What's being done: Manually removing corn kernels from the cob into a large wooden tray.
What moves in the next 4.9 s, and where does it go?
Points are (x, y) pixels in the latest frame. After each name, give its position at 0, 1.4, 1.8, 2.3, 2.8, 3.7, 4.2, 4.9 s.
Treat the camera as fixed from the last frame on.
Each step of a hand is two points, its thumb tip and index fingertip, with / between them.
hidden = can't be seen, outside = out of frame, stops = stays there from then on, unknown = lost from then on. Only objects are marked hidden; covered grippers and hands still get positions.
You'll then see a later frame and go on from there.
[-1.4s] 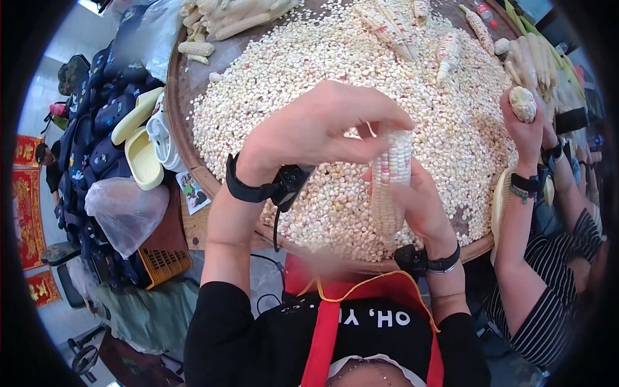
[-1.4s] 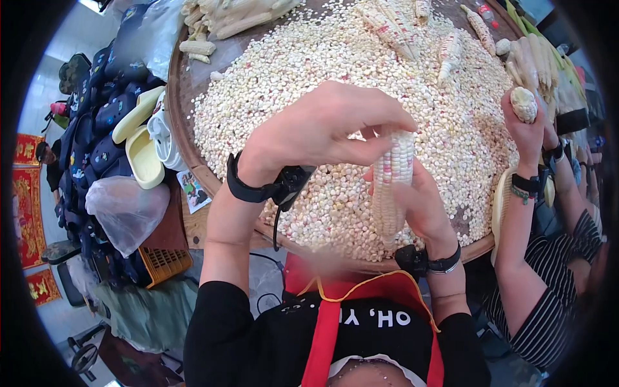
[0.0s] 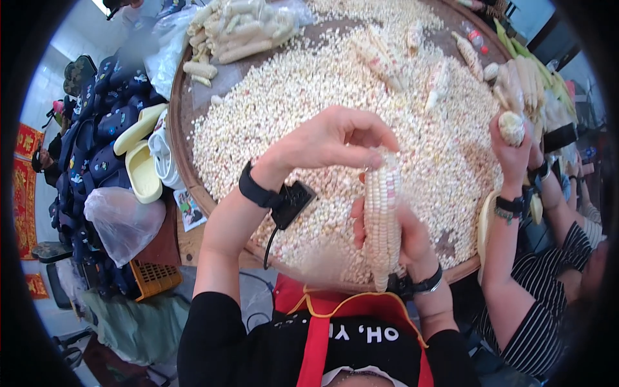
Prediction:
white corn cob with pink kernels: (383, 215) (389, 174) (396, 170) (400, 171) (401, 174) (392, 183) (397, 171) (387, 176)
left hand: (378, 164)/(391, 148) (353, 147)/(366, 134) (362, 143)/(375, 128) (366, 140)/(377, 129) (368, 137)/(377, 131) (350, 164)/(355, 159) (334, 182)/(327, 178) (376, 133)/(364, 132)
right hand: (398, 205)/(360, 189) (394, 198)/(404, 164) (394, 197)/(414, 164) (393, 197)/(414, 163) (396, 200)/(412, 164) (397, 209)/(411, 174) (405, 204)/(417, 170) (384, 209)/(407, 170)

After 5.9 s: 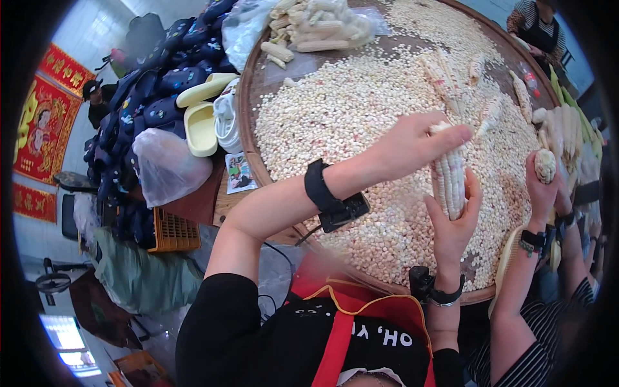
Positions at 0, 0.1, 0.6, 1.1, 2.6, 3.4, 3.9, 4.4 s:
white corn cob with pink kernels: (448, 172) (450, 177) (450, 193) hidden (421, 203) (435, 167) (469, 170) (466, 155)
left hand: (465, 135)/(451, 147) (474, 151)/(457, 163) (470, 194)/(464, 179) (461, 201)/(450, 192) (443, 188)/(429, 186) (465, 146)/(456, 99) (446, 135)/(457, 128) (468, 117)/(467, 95)
right hand: (427, 199)/(460, 174) (427, 200)/(460, 175) (421, 202)/(449, 176) (412, 206)/(426, 193) (392, 205)/(410, 197) (435, 198)/(424, 173) (456, 195)/(479, 172) (434, 189)/(469, 164)

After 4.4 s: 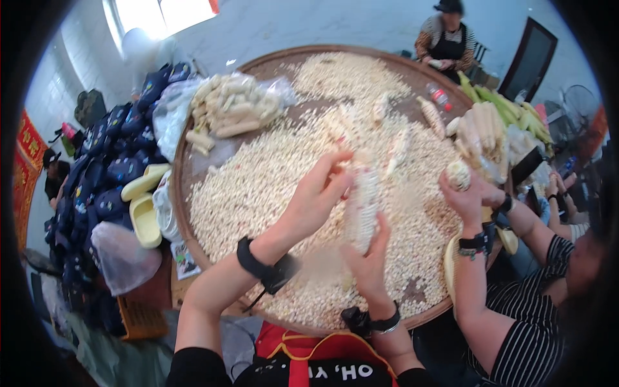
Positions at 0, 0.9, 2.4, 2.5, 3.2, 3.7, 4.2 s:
white corn cob with pink kernels: (363, 205) (361, 211) (328, 230) (323, 232) (323, 237) (361, 224) (351, 216)
left hand: (345, 178)/(345, 156) (338, 208)/(360, 218) (311, 191)/(318, 177) (309, 191)/(315, 182) (298, 187)/(303, 193) (316, 183)/(321, 176) (331, 186)/(335, 174)
right hand: (338, 245)/(370, 210) (367, 217)/(341, 217) (346, 230)/(323, 224) (339, 232)/(319, 226) (339, 236)/(325, 232) (371, 228)/(359, 221) (370, 229)/(365, 217)

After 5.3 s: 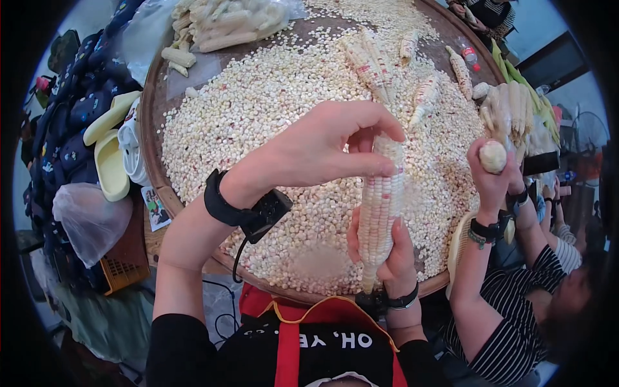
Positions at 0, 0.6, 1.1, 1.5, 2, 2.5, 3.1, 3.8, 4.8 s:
white corn cob with pink kernels: (381, 203) (375, 202) (370, 203) (366, 205) (374, 197) (375, 196) (371, 196) (380, 198) hidden
left hand: (384, 170)/(393, 142) (380, 148)/(389, 139) (376, 160)/(382, 147) (372, 155)/(376, 148) (374, 135)/(380, 135) (383, 145)/(389, 138) (369, 153)/(378, 144) (385, 154)/(394, 143) (372, 159)/(381, 150)
right hand: (403, 214)/(355, 208) (397, 200)/(354, 208) (393, 202)/(353, 208) (389, 202)/(352, 207) (394, 201)/(359, 202) (383, 201)/(365, 188) (375, 204)/(366, 182) (377, 207)/(374, 178) (374, 211)/(370, 182)

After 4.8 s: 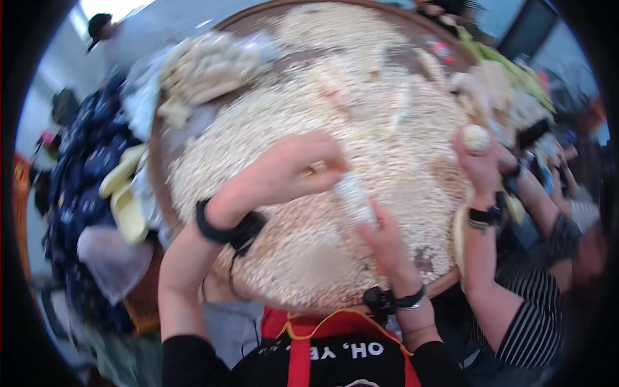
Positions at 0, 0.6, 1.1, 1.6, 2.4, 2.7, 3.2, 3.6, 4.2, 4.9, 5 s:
white corn cob with pink kernels: hidden hidden hidden hidden (353, 217) (360, 202) (358, 208) (362, 206) (358, 206) (361, 192) (360, 194)
left hand: (328, 177)/(334, 168) (301, 167)/(308, 159) (277, 182)/(284, 172) (280, 186)/(292, 176) (334, 165)/(339, 158) (342, 182)/(342, 158) (337, 183)/(344, 168) (339, 182)/(344, 168) (327, 188)/(337, 177) (327, 160)/(337, 145) (332, 169)/(342, 148)
right hand: (347, 222)/(343, 198) (328, 209)/(330, 188) (313, 212)/(314, 194) (354, 215)/(349, 197) (363, 230)/(350, 208) (370, 218)/(364, 197) (357, 227)/(360, 201) (365, 222)/(366, 196) (363, 226)/(369, 198) (373, 209)/(365, 191) (371, 214)/(363, 193)

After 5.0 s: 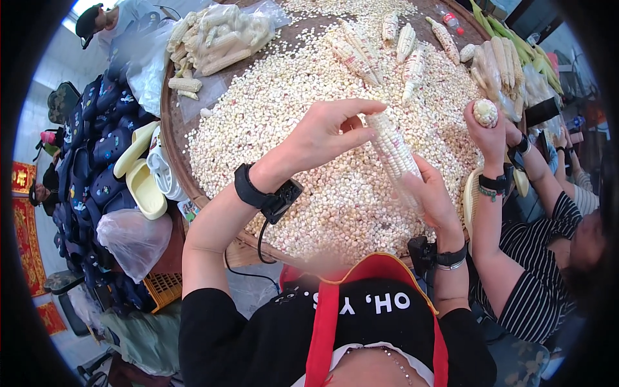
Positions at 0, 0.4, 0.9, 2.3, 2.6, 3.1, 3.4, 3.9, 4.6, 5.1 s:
white corn cob with pink kernels: (393, 156) (393, 164) (393, 162) (394, 164) (396, 170) stops
left hand: (369, 130)/(379, 111) (365, 148)/(378, 132) (359, 119)/(375, 113) (365, 133)/(382, 126) (370, 135)/(383, 119) (371, 152)/(383, 130) (368, 148)/(382, 136) (367, 148)/(380, 128) (367, 146)/(382, 136) (370, 145)/(384, 124)
right hand: (400, 175)/(393, 155) (392, 192)/(394, 160) (398, 185)/(390, 169) (395, 183)/(395, 161) (405, 177)/(392, 166) (401, 191)/(394, 169) (393, 190)/(393, 167) (406, 181)/(390, 168) (390, 193)/(393, 163) (407, 184)/(394, 164)

